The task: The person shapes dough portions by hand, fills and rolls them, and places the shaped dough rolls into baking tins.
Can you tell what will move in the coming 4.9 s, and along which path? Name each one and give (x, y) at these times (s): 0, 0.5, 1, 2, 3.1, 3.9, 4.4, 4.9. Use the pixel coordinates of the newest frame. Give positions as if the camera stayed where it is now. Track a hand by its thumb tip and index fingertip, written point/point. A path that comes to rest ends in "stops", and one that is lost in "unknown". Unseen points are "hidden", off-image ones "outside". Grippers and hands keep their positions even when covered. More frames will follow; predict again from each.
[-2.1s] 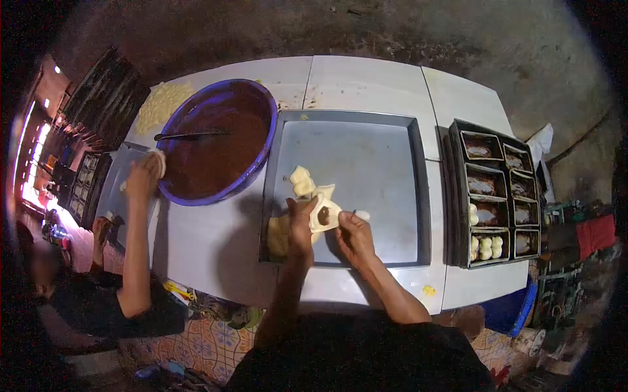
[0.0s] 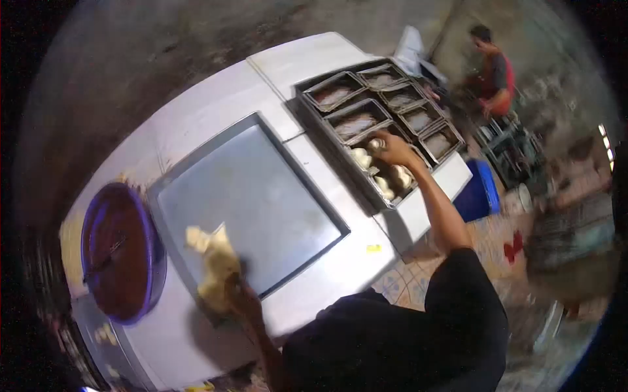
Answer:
dough portion: hidden (220, 239) (284, 225) (150, 258) (274, 272) (273, 220) stops
left hand: (241, 279)/(238, 272) (260, 256)/(231, 248) (272, 245)/(260, 227) (127, 224)/(148, 246) (260, 265)/(260, 266) (257, 274)/(255, 269) (254, 272)/(252, 267) (267, 242)/(258, 215)
right hand: (375, 149)/(373, 133) (231, 240)/(213, 242) (282, 226)/(280, 210) (226, 252)/(218, 219) (269, 275)/(258, 265) (350, 126)/(357, 119) (347, 126)/(343, 131) (286, 230)/(268, 205)

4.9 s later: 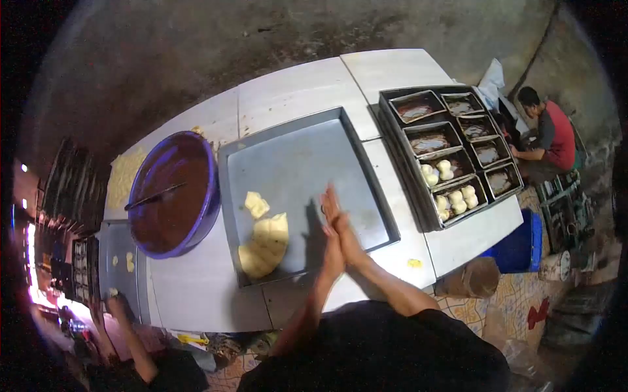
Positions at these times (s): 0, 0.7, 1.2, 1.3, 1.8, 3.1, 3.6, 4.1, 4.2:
dough portion: (330, 208) (330, 208) (330, 208) (330, 208) (330, 208) (330, 208) (330, 208) (326, 200) (340, 196)
dough portion: (252, 200) (254, 192) (323, 209) (313, 220) (230, 189) (314, 249) (323, 243) (330, 216) (332, 210)
left hand: (322, 220)/(320, 197) (271, 209)/(250, 199) (315, 213)/(313, 203) (309, 223)/(306, 217) (185, 198)/(219, 181) (306, 252)/(308, 248) (300, 247)/(293, 235) (277, 256)/(276, 252) (286, 249)/(279, 246)
right hand: (342, 214)/(331, 190) (253, 189)/(253, 183) (320, 205)/(320, 192) (313, 215)/(311, 205) (293, 237)/(283, 197) (312, 247)/(307, 238) (319, 235)/(309, 225) (323, 208)/(325, 200) (329, 219)/(326, 207)

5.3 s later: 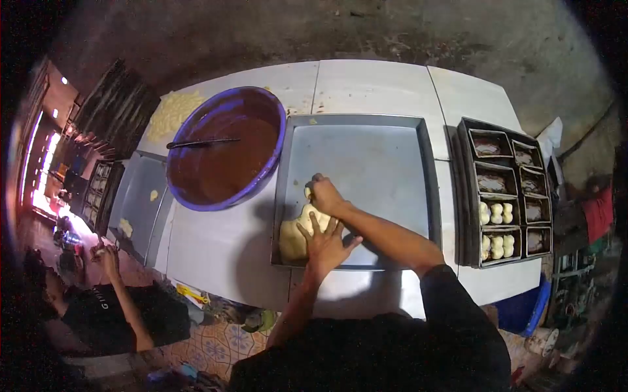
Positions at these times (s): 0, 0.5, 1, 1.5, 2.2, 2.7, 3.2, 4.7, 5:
dough portion: (310, 192) (371, 230) (268, 145) (320, 194) (363, 254) (367, 216) stops
dough portion: hidden hidden hidden hidden hidden hidden (329, 211) (349, 192) (246, 158)
left hand: (360, 236)/(340, 214) (366, 232)/(369, 230) (257, 132)/(270, 141) (289, 170)/(309, 177) (360, 247)/(360, 246) (343, 234)/(332, 215) (330, 227)/(308, 199) (278, 188)/(330, 177) (243, 123)/(251, 141)
right hand: (311, 194)/(308, 184) (373, 230)/(370, 209) (370, 227)/(374, 187) (346, 208)/(338, 202) (365, 256)/(361, 244) (367, 226)/(366, 198) (335, 208)/(337, 200) (374, 234)/(373, 185) (359, 216)/(362, 185)

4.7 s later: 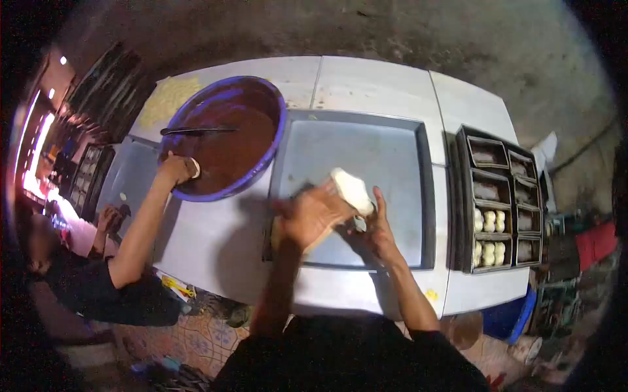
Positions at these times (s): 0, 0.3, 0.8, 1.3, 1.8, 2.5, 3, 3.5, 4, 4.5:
large dough mass: (289, 238) (289, 238) (289, 238) (289, 238) (289, 238) (300, 228) (303, 227) (293, 234) stops
dough portion: (360, 224) (360, 224) (360, 224) (360, 224) (360, 224) (438, 198) (477, 182) stops
dough portion: (351, 191) (243, 151) (323, 179) (357, 240) (362, 229) (367, 217) (479, 186) (476, 195) stops
dough portion: hidden hidden hidden hidden hidden hidden hidden (304, 211) (377, 207) (372, 201)
left hand: (278, 182)/(332, 175) (242, 113)/(248, 133) (281, 145)/(321, 156) (355, 243)/(353, 229) (362, 245)/(352, 227) (306, 244)/(309, 244) (312, 244)/(308, 237) (340, 251)/(333, 227) (318, 233)/(308, 213) (318, 242)/(309, 214)
right hand: (375, 235)/(374, 186) (358, 216)/(362, 185) (352, 195)/(336, 194) (367, 245)/(362, 234) (361, 242)/(361, 221) (373, 223)/(371, 206) (479, 186)/(494, 160) (309, 203)/(306, 195) (380, 209)/(374, 192) (399, 191)/(399, 175)

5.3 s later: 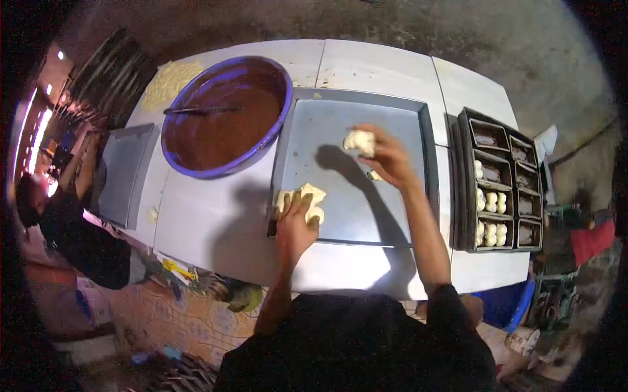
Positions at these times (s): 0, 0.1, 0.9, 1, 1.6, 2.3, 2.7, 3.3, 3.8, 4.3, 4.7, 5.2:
dough portion: (359, 142) (314, 149) stops
dough portion: hidden hidden hidden (312, 217) (342, 199) stops
dough portion: hidden hidden hidden hidden (299, 197) (381, 152) stops
dough portion: hidden hidden hidden hidden hidden (301, 219) (387, 210) (462, 209) (400, 196) stops
dough portion: hidden hidden hidden hidden hidden hidden (321, 220) (342, 216) (355, 218) (340, 166) (262, 134) (345, 186)
left hand: (314, 217)/(310, 196) (308, 212)/(301, 193) (293, 218)/(288, 194) (299, 223)/(296, 198) (295, 216)/(281, 189) (279, 219)/(278, 195) (306, 223)/(309, 208) (334, 204)/(337, 202) (348, 219)/(341, 199) (262, 158)/(325, 147) (252, 94)/(257, 115) (333, 183)/(339, 175)
right hand: (363, 155)/(355, 136) (335, 170)/(325, 152) (319, 215)/(314, 200) (315, 221)/(313, 211) (302, 201)/(301, 193) (308, 220)/(305, 208) (386, 212)/(387, 202) (469, 206)/(460, 192) (358, 218)/(354, 207) (352, 194)/(347, 154) (349, 183)/(352, 156) (352, 197)/(352, 186)

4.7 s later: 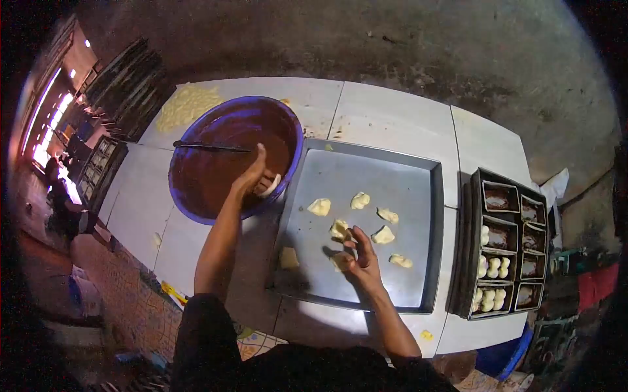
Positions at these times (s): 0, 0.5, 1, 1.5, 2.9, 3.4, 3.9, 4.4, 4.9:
dough portion: (400, 261) (400, 261) (400, 261) (400, 261) (279, 168) (299, 197) (356, 278) (360, 301) (363, 266)
dough portion: (269, 185) (343, 260) (361, 314) (376, 282) hidden hidden hidden (383, 286) hidden
left hand: (261, 144)/(266, 162) (331, 260)/(338, 247) (365, 301)/(363, 299) (364, 289)/(360, 273) (260, 153)/(280, 163) (287, 184)/(303, 190) (351, 292)/(353, 277) (366, 309)/(365, 295) (351, 268)/(351, 247)
right hand: (347, 258)/(355, 226) (349, 270)/(351, 259) (365, 311)/(364, 303) (377, 291)/(376, 261) (363, 271)/(366, 230) (356, 252)/(356, 232) (363, 291)/(365, 280) (367, 304)/(366, 282) (375, 270)/(375, 252)

